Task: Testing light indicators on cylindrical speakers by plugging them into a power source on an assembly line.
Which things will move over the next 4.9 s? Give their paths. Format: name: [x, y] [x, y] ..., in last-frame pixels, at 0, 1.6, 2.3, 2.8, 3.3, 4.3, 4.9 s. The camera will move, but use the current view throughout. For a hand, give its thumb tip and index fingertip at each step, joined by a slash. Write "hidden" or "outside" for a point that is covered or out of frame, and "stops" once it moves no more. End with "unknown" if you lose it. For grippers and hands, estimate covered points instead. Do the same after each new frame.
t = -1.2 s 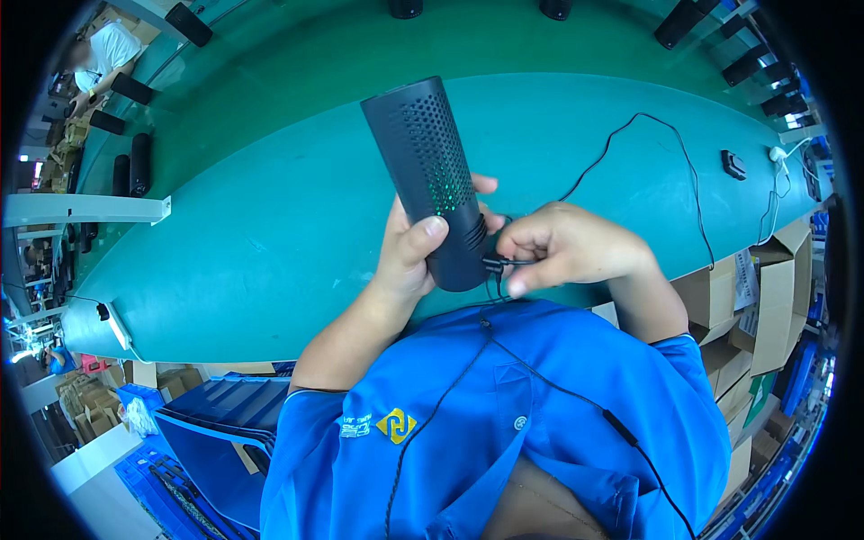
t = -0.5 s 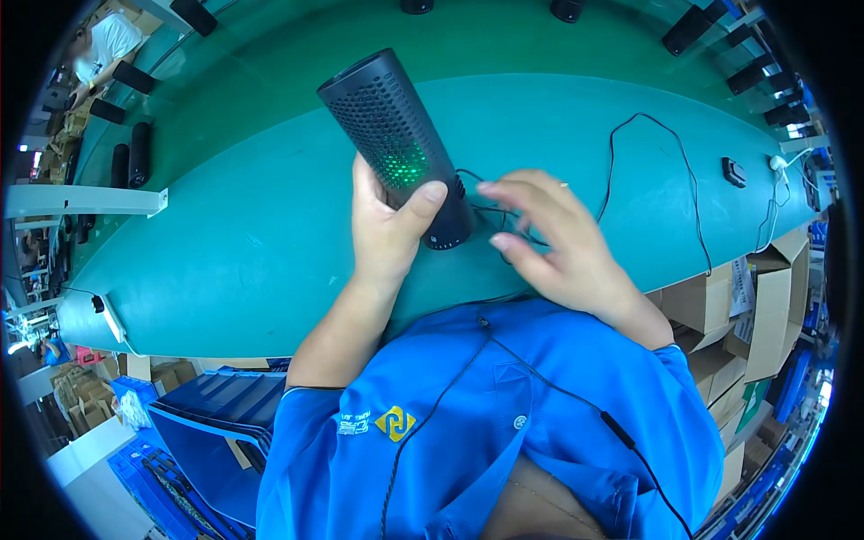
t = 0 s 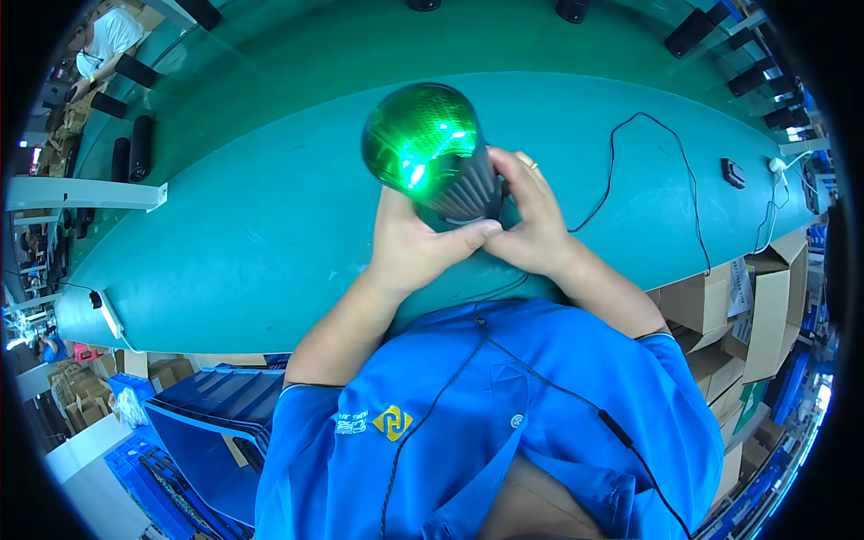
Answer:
black cylindrical speaker: [435, 155] [500, 250] [510, 261] [508, 259] [508, 260] [508, 262] [477, 297]
right hand: [468, 230]/[469, 153] [469, 237]/[476, 173] stops

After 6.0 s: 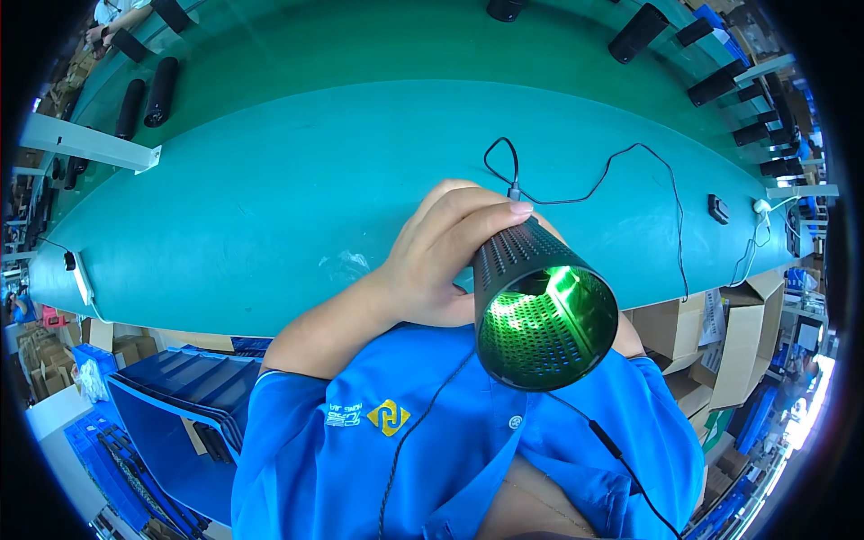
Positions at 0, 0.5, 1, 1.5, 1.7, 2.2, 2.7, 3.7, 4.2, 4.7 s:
black cylindrical speaker: [540, 302] [535, 286] [418, 149] [431, 139] [454, 143] outside outside outside stops
black cylindrical speaker: [162, 92] [162, 92] [162, 92] [162, 92] [162, 92] [162, 92] [162, 92] [220, 28] [411, 80] [420, 130]
thin black coiled audio cable: hidden hidden [498, 269] [498, 269] [476, 258] [510, 232] [498, 242] [480, 248] [481, 259] [490, 271]
left hand: [509, 272]/[529, 212] [507, 271]/[518, 200] [430, 189]/[423, 125] [383, 179]/[394, 115] [417, 189]/[417, 131] outside [412, 1]/outside [194, 74]/[226, 60] [371, 156]/[438, 87] [427, 213]/[442, 111]
right hand: [500, 241]/[484, 221] [511, 233]/[495, 235] [502, 201]/[498, 192] [506, 201]/[498, 195] [480, 220]/[473, 219] [569, 154]/[555, 154] [542, 165]/[528, 162] [514, 169]/[506, 183] [528, 210]/[515, 225] [508, 233]/[507, 232]

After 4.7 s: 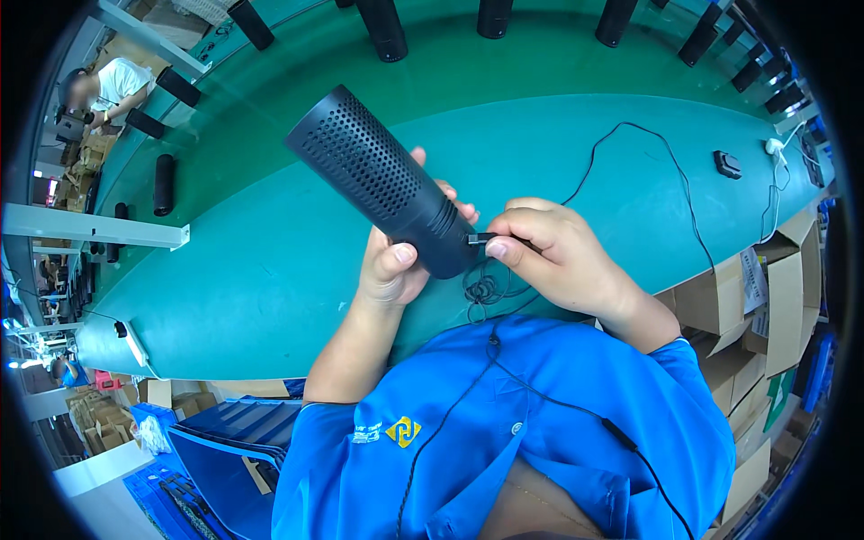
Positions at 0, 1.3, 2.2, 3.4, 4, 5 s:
black cylindrical speaker: [385, 182] [387, 175] [385, 182] [353, 172] [390, 173] [486, 257]
long black USB power cable: [597, 144] [586, 143] [584, 144] [579, 148] [586, 151] [586, 151]
thin black coiled audio cable: [482, 288] [470, 275] [471, 287] [458, 279] [458, 279] hidden
left hand: [411, 249]/[416, 153] [393, 219]/[418, 168] [424, 240]/[419, 189] [331, 193]/[368, 156] [445, 220]/[404, 171] [471, 248]/[462, 197]
right hand: [494, 249]/[494, 249] [483, 240]/[460, 178] [473, 263]/[441, 183] [515, 260]/[502, 253] [467, 253]/[446, 175] [467, 241]/[454, 198]

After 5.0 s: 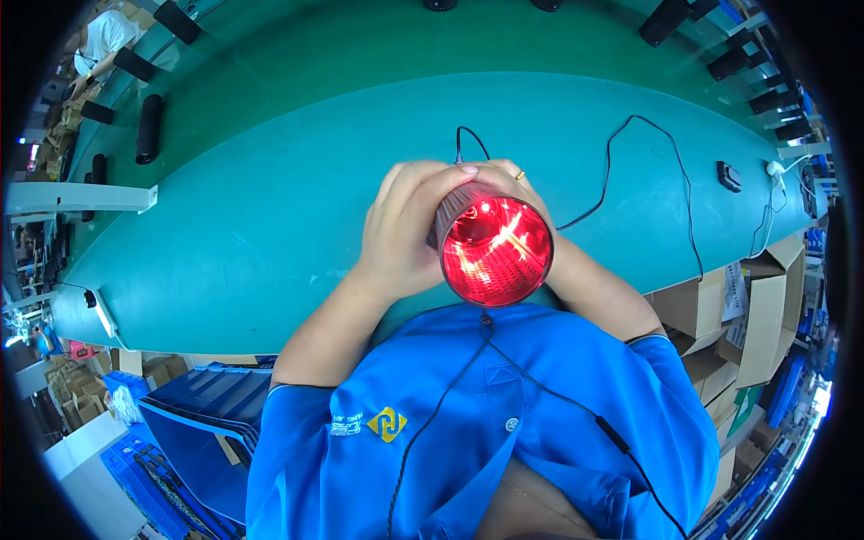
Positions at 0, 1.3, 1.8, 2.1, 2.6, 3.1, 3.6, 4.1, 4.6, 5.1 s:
black cylindrical speaker: [489, 243] [484, 256] [483, 256] [483, 256] [482, 255] [488, 265] [379, 296] [507, 309] [504, 323] [424, 186]

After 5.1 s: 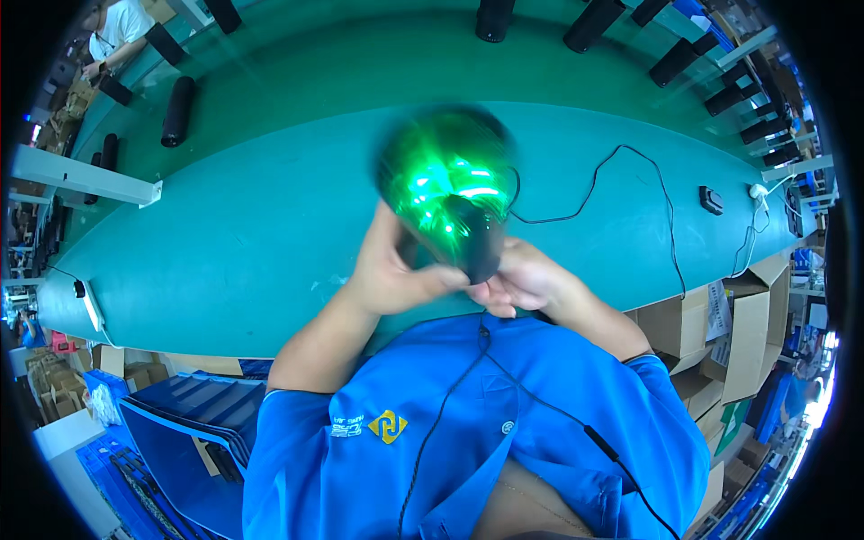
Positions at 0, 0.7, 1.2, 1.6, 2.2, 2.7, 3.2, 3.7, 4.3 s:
black cylindrical speaker: [448, 192] [433, 132] [474, 8] outside outside stops
black cylindrical speaker: [178, 111] [178, 111] [178, 111] [178, 111] [187, 101] [226, 41] [397, 131] [383, 158] [401, 171]
long black USB power cable: [597, 169] [626, 152] [630, 149] [622, 145] [611, 154] [603, 162] stops
thin black coiled audio cable: hidden [471, 275] [536, 243] [539, 251] [526, 252] [516, 252] [523, 254] [512, 264] [495, 263]
left hand: [463, 272]/[452, 181] [378, 222]/[369, 147] [375, 25]/[395, 26] [413, 27]/[385, 9] [194, 133]/[170, 130] [224, 97]/[265, 82] [427, 193]/[421, 116] [391, 198]/[406, 140] [435, 237]/[385, 146]
right hand: [490, 252]/[477, 259] [574, 159]/[568, 155] [547, 174]/[539, 176] [535, 166]/[522, 172] [523, 175]/[513, 186] [519, 157]/[508, 170] [525, 199]/[508, 211] [509, 208]/[498, 227] [493, 238]/[502, 245]

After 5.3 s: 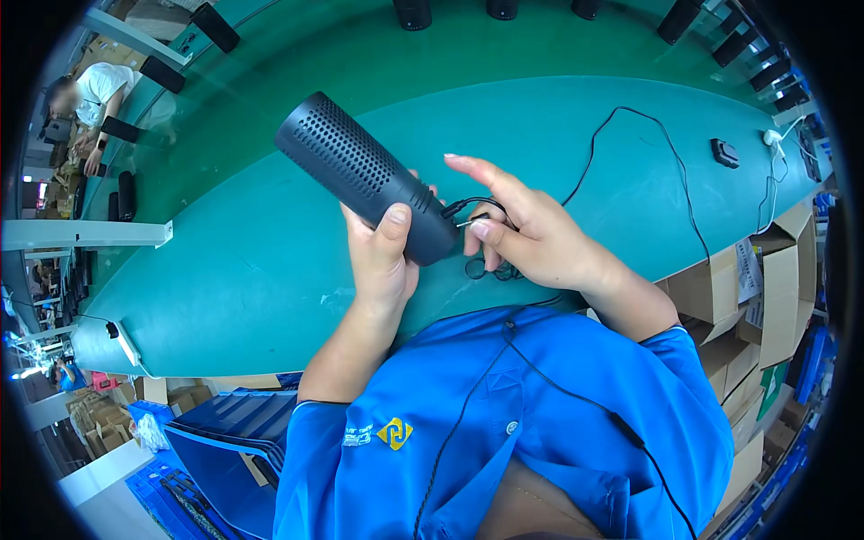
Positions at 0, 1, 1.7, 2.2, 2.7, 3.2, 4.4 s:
black cylindrical speaker: [367, 178] [378, 181] [401, 160] [483, 262] [491, 265] [491, 262] [497, 271]
thin black coiled audio cable: [491, 267] [490, 275] [549, 299] hidden hidden hidden hidden
left hand: [398, 202]/[385, 166] [409, 216]/[397, 175] [444, 212]/[395, 158] [478, 247]/[451, 194] [479, 249]/[461, 197] [479, 251]/[462, 197] unknown
right hand: [485, 229]/[453, 169] [463, 249]/[472, 255] [465, 233]/[450, 165] [461, 253]/[451, 186] [466, 249]/[457, 191] [465, 256]/[457, 189] [466, 245]/[462, 195]

